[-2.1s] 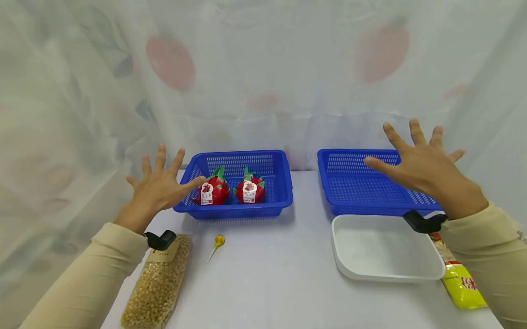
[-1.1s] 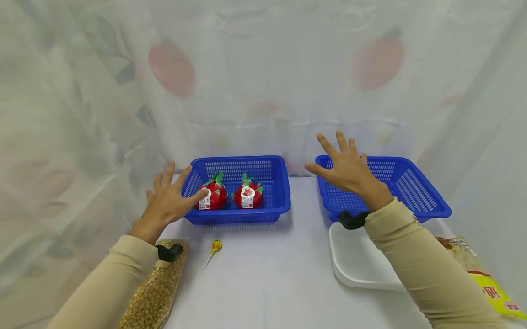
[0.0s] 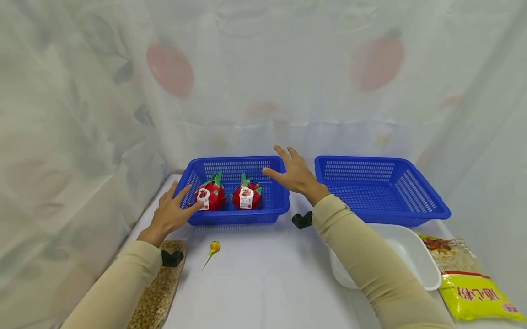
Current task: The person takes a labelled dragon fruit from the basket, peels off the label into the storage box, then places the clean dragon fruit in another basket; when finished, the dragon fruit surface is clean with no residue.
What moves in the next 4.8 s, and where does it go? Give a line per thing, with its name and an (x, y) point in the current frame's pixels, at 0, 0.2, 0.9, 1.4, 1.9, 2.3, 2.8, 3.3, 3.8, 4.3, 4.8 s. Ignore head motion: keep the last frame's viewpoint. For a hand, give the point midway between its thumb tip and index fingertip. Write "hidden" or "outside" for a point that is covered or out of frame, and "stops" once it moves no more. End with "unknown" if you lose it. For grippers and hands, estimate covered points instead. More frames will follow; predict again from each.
red dragon fruit with green leaves: (246, 195) (246, 195) (246, 195) (246, 195) (243, 195) (248, 191) (247, 180) (254, 182) (264, 234) (266, 261) (266, 270)
white and red fruit label: (246, 198) (246, 198) (246, 198) (246, 198) (246, 194) (250, 188) (255, 177) (271, 182) (283, 235) (285, 262) (282, 267)

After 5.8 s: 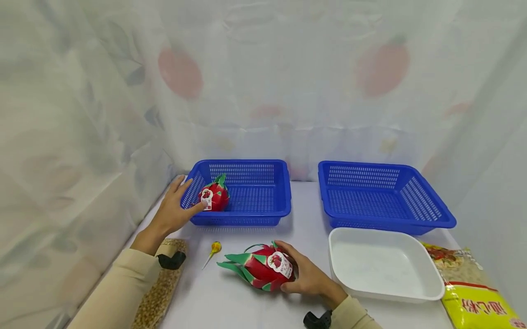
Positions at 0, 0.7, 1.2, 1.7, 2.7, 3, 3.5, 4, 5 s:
white and red fruit label: (280, 264) (281, 264) (280, 263) (280, 263) (277, 262) (276, 263) (277, 265) (282, 265) (335, 226)
left hand: (191, 191) (220, 216) (237, 243) (257, 261) (262, 267) stops
right hand: (271, 265) (271, 266) (271, 266) (272, 265) (269, 261) (265, 251) (262, 259) (270, 258) (335, 216)

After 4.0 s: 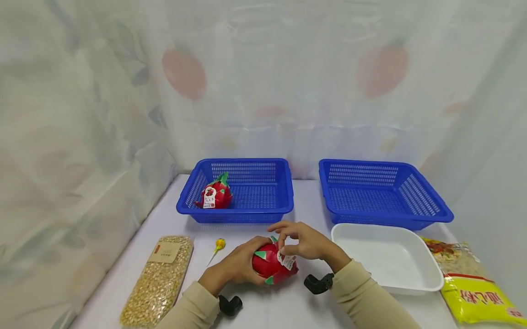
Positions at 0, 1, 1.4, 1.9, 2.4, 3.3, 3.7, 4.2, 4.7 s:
white and red fruit label: (287, 259) (338, 220) (353, 232) (352, 247) (349, 253) stops
right hand: (275, 253) (338, 211) (350, 224) (348, 240) (347, 249) (345, 254) (348, 250) (351, 243) (374, 221)

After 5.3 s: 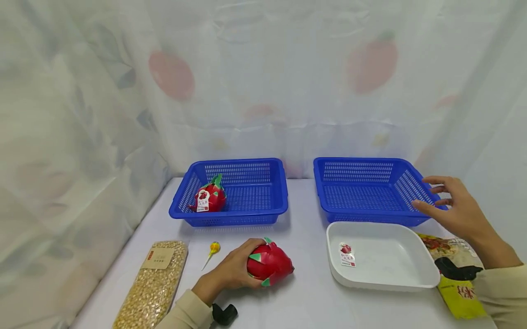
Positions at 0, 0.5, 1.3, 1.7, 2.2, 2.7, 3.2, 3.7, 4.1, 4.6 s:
red dragon fruit with green leaves: (269, 262) (269, 263) (268, 263) (270, 264) (288, 238) (312, 206) (349, 186) (374, 191) (372, 201) (372, 204)
left hand: (261, 264) (261, 264) (261, 263) (264, 265) (280, 239) (305, 206) (343, 184) (364, 190) (364, 199) (363, 204)
right hand: (417, 192) (428, 193) (421, 207) (422, 208) (422, 208) (423, 209) (425, 208) (422, 209) stops

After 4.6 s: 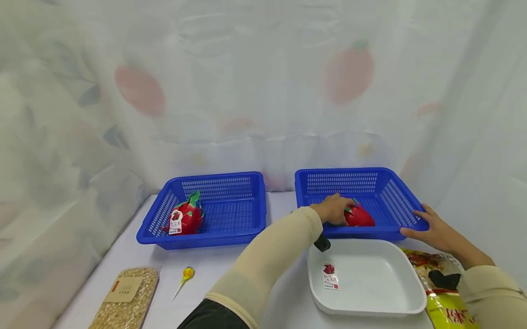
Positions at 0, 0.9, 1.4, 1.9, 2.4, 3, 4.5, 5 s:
red dragon fruit with green leaves: (357, 217) (373, 216) stops
left hand: (348, 217) (358, 203) (338, 198) (296, 196) (245, 190) (201, 195) (152, 223) (152, 224)

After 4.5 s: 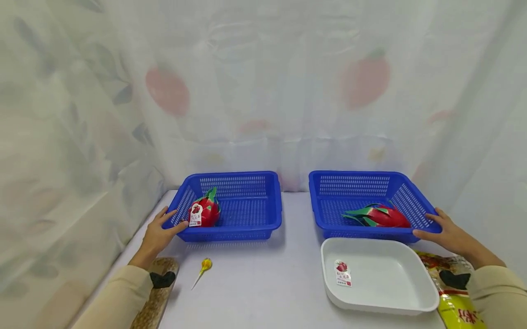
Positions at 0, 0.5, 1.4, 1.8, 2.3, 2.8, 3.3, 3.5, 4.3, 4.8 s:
right hand: (419, 223) (420, 220) (421, 200) (406, 195) (369, 189) (320, 179) (280, 173) (267, 173) (233, 181) (216, 188)

